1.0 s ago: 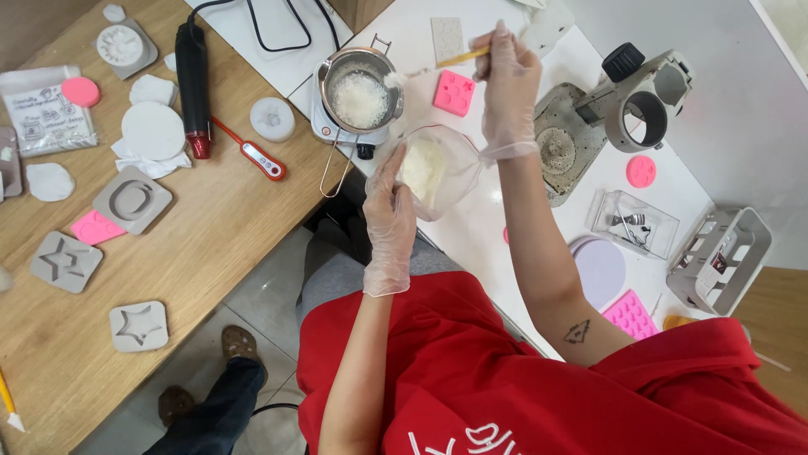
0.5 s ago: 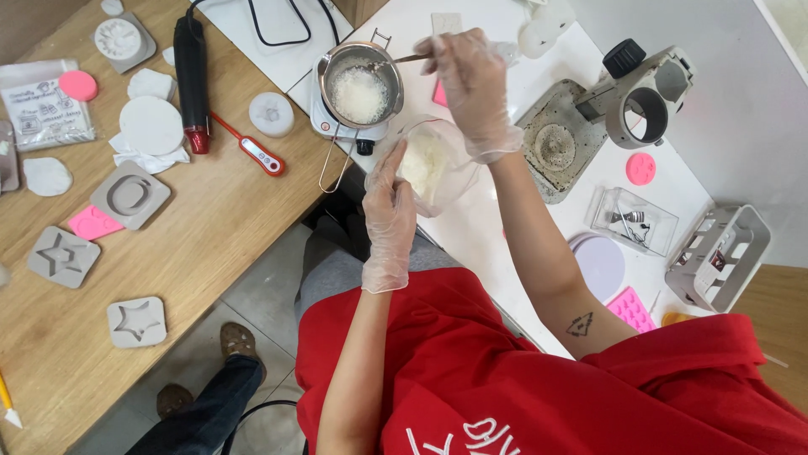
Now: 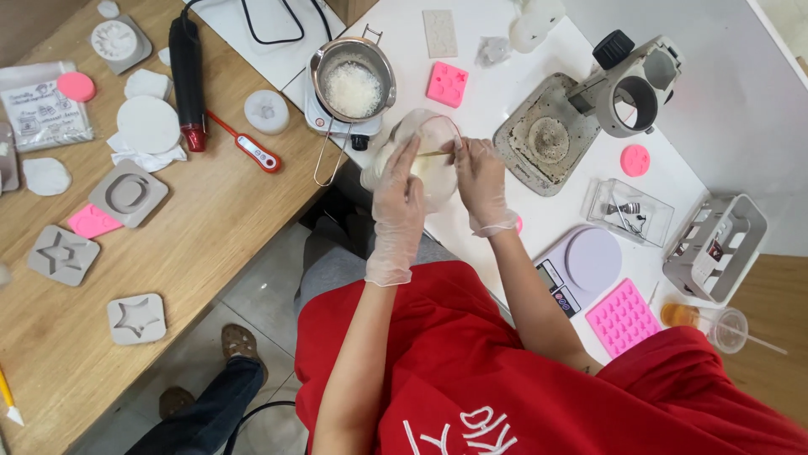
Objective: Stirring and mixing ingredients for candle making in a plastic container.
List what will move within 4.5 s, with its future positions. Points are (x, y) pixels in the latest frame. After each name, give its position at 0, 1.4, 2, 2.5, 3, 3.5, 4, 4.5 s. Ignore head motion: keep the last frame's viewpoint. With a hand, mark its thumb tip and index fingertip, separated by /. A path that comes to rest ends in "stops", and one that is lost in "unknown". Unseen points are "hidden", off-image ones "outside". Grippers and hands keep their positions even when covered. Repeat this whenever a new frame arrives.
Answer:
yellow-handled metal spoon: (436, 154) (468, 120) (390, 62) (444, 149) (431, 156) (444, 151) (454, 141) (457, 133)
left hand: (410, 176)/(420, 136) (394, 177)/(398, 131) (399, 179)/(401, 132) (401, 172)/(409, 127) (404, 179)/(415, 137) (396, 179)/(399, 133) (394, 179)/(394, 132) (391, 179)/(389, 132)
right hand: (457, 141)/(444, 151) (530, 87)/(502, 102) (400, 52)/(394, 56) (459, 142)/(454, 152) (466, 141)/(445, 152) (496, 133)/(471, 145) (512, 116)/(484, 130) (517, 100)/(489, 118)

